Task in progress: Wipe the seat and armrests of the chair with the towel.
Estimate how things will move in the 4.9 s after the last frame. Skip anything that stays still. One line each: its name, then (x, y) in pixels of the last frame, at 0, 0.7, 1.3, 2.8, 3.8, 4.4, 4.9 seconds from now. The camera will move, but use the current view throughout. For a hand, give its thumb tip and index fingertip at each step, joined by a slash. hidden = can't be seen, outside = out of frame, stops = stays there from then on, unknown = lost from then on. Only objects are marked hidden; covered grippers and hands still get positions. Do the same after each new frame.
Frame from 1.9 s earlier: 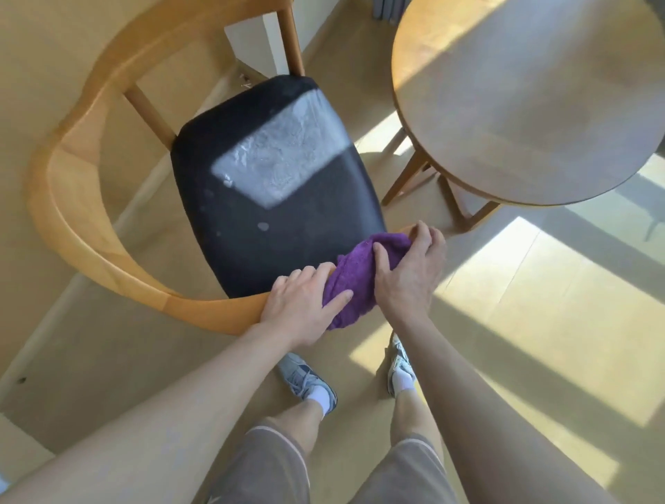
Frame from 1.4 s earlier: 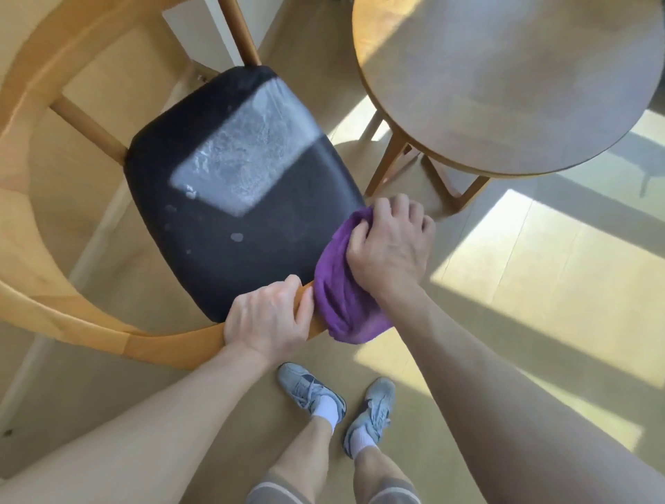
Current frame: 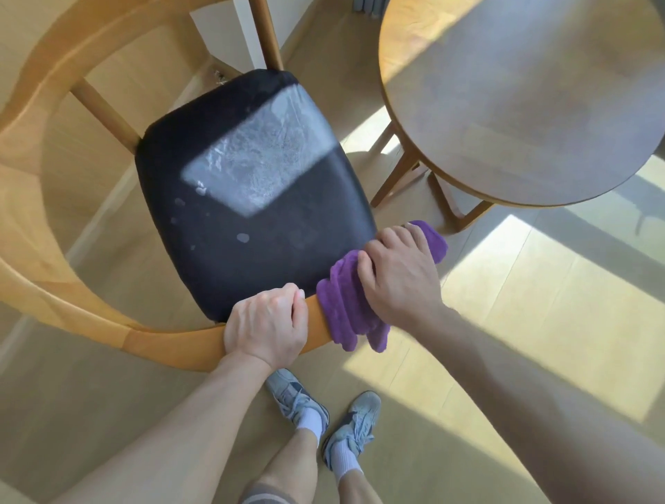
purple towel: (369, 287) (363, 275) (373, 294) (312, 317) (252, 338) (295, 318) (296, 319)
left hand: (298, 291)/(292, 312) (297, 289)/(289, 310) (172, 316)/(166, 348) (186, 317)/(178, 341) (183, 317)/(176, 342) (186, 316)/(174, 339) (150, 299)/(121, 318)
right hand: (366, 250)/(369, 253) (353, 276)/(363, 273) (351, 243)/(372, 262) (302, 278)/(311, 299) (226, 313)/(241, 325) (284, 287)/(298, 305) (285, 290)/(293, 307)

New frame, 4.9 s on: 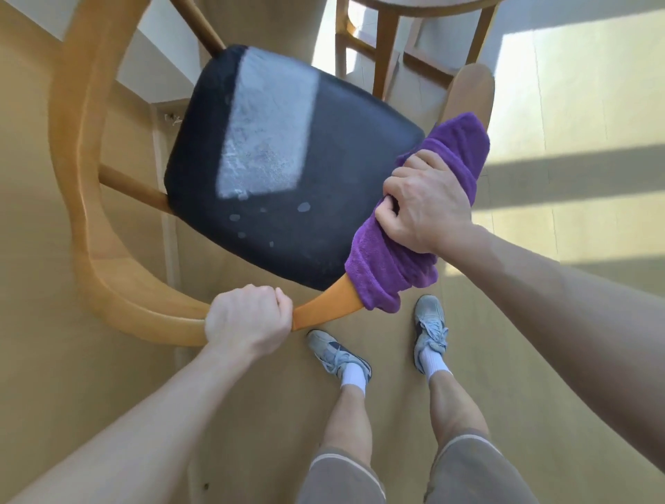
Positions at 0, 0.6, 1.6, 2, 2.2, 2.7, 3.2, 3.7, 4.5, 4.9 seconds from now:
purple towel: (414, 213) (374, 252) (362, 263) (357, 277) (375, 260) (357, 279) (365, 269) (321, 295) (271, 306) (242, 304)
left hand: (287, 281)/(276, 312) (282, 281)/(271, 311) (282, 281)/(269, 310) (282, 281)/(271, 308) (283, 281)/(269, 310) (283, 281)/(272, 307) (337, 318)/(301, 299) (226, 324)/(225, 311) (244, 307)/(231, 316) (209, 309)/(176, 327)
right hand: (388, 195)/(403, 208) (355, 254)/(371, 257) (359, 266)/(355, 243) (339, 292)/(344, 273) (365, 260)/(372, 248) (344, 285)/(347, 270) (314, 264)/(341, 273) (350, 317)/(331, 282) (311, 286)/(300, 286) (289, 308)/(293, 300)

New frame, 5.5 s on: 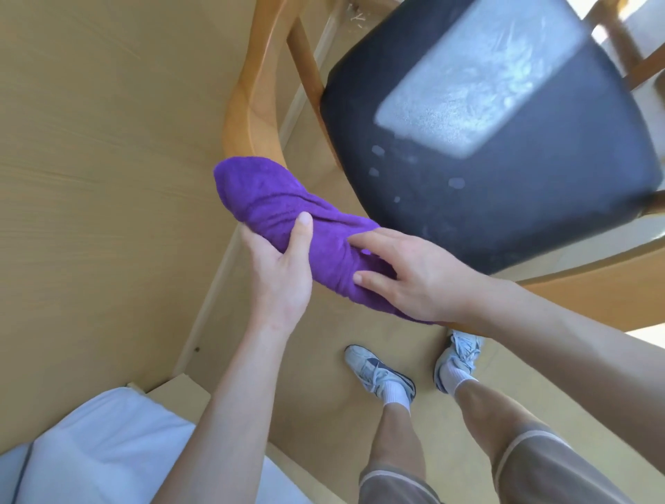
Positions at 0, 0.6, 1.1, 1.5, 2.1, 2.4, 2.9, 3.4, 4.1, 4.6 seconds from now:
purple towel: (317, 235) (265, 181) (296, 215) (380, 274) (279, 202) (271, 192) (268, 166) (273, 78) (265, 176) (280, 207)
left hand: (302, 212)/(267, 203) (229, 147)/(241, 144) (266, 215)/(248, 201) (377, 279)/(337, 271) (253, 190)/(261, 176) (246, 158)/(258, 148) (244, 116)/(258, 105) (262, 28)/(274, 29) (230, 138)/(243, 129) (266, 206)/(265, 183)
right hand: (356, 270)/(347, 243) (275, 198)/(276, 159) (343, 271)/(329, 227) (443, 313)/(449, 310) (294, 210)/(271, 182) (277, 183)/(257, 144) (246, 105)/(270, 135) (266, 26)/(283, 46) (242, 135)/(269, 151) (281, 226)/(297, 228)

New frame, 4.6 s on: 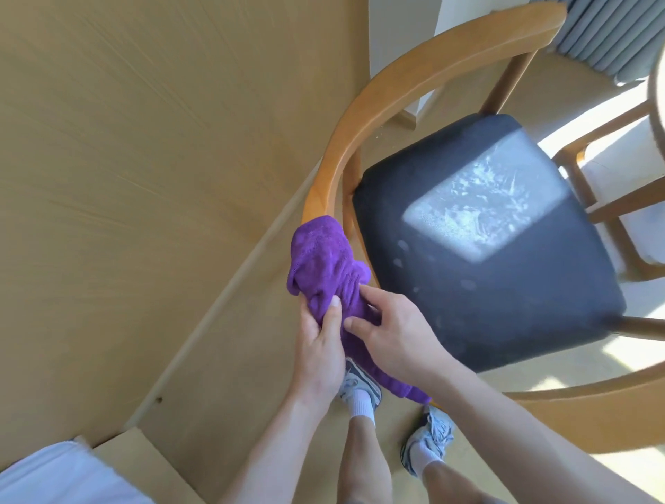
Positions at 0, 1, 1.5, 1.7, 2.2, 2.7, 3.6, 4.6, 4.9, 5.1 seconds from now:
purple towel: (345, 299) (342, 158) (335, 175) (320, 225) (335, 275) (332, 188) (439, 69) (495, 47) (490, 55) (492, 52)
left hand: (332, 296)/(331, 274) (353, 122)/(364, 111) (338, 141)/(347, 140) (310, 196)/(323, 186) (320, 255)/(313, 233) (333, 147)/(343, 142) (476, 30)/(488, 29) outside/(529, 6) (543, 2)/(541, 13) outside/(547, 9)
right hand: (345, 317)/(359, 321) (343, 143)/(356, 158) (325, 164)/(340, 174) (308, 206)/(326, 213) (323, 280)/(352, 287) (331, 159)/(345, 175) (500, 24)/(478, 68) outside/(558, 10) (569, 4)/(540, 36) (572, 2)/(542, 22)

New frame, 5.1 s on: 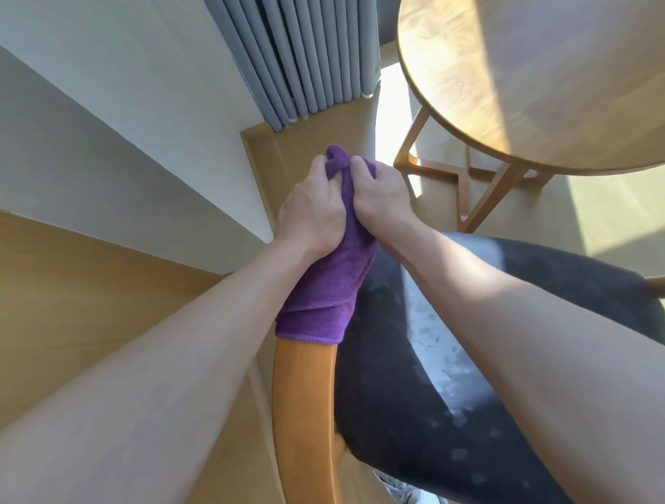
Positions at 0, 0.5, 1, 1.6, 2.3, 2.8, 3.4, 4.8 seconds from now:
purple towel: (338, 249) (339, 245) (340, 243) (331, 279) (329, 324) (332, 278) (325, 342) (329, 296)
left hand: (335, 167)/(341, 181) (342, 160)/(346, 184) (334, 162)/(347, 180) (315, 203)/(323, 227) (292, 297)/(293, 296) (317, 197)/(319, 226) (290, 334)/(293, 321) (293, 245)/(295, 272)
right hand: (355, 160)/(350, 193) (383, 161)/(362, 190) (368, 151)/(356, 186) (360, 190)/(368, 203) (316, 256)/(345, 259) (361, 172)/(372, 180) (319, 313)/(332, 328) (337, 216)/(354, 230)

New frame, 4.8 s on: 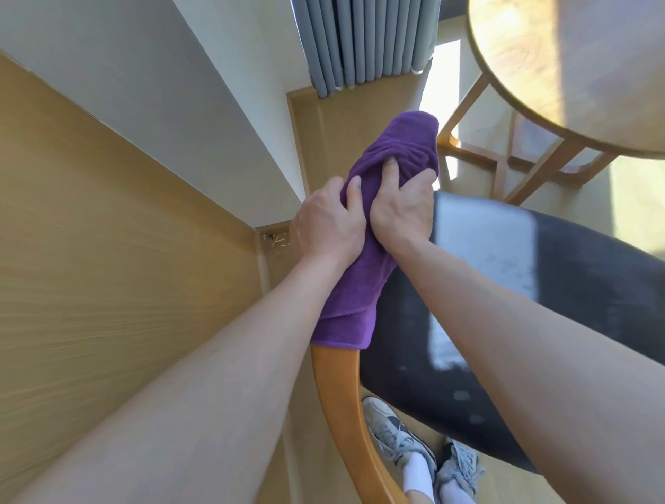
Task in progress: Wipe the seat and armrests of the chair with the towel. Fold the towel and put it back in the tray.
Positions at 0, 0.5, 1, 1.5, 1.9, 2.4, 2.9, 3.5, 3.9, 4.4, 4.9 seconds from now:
purple towel: (372, 229) (361, 257) (358, 413) outside outside outside hidden hidden hidden hidden hidden
left hand: (351, 173)/(345, 202) (335, 236)/(342, 257) (321, 407)/(336, 397) outside outside outside unknown
right hand: (393, 154)/(403, 173) (369, 215)/(374, 229) (349, 384)/(358, 394) (411, 502)/outside outside unknown

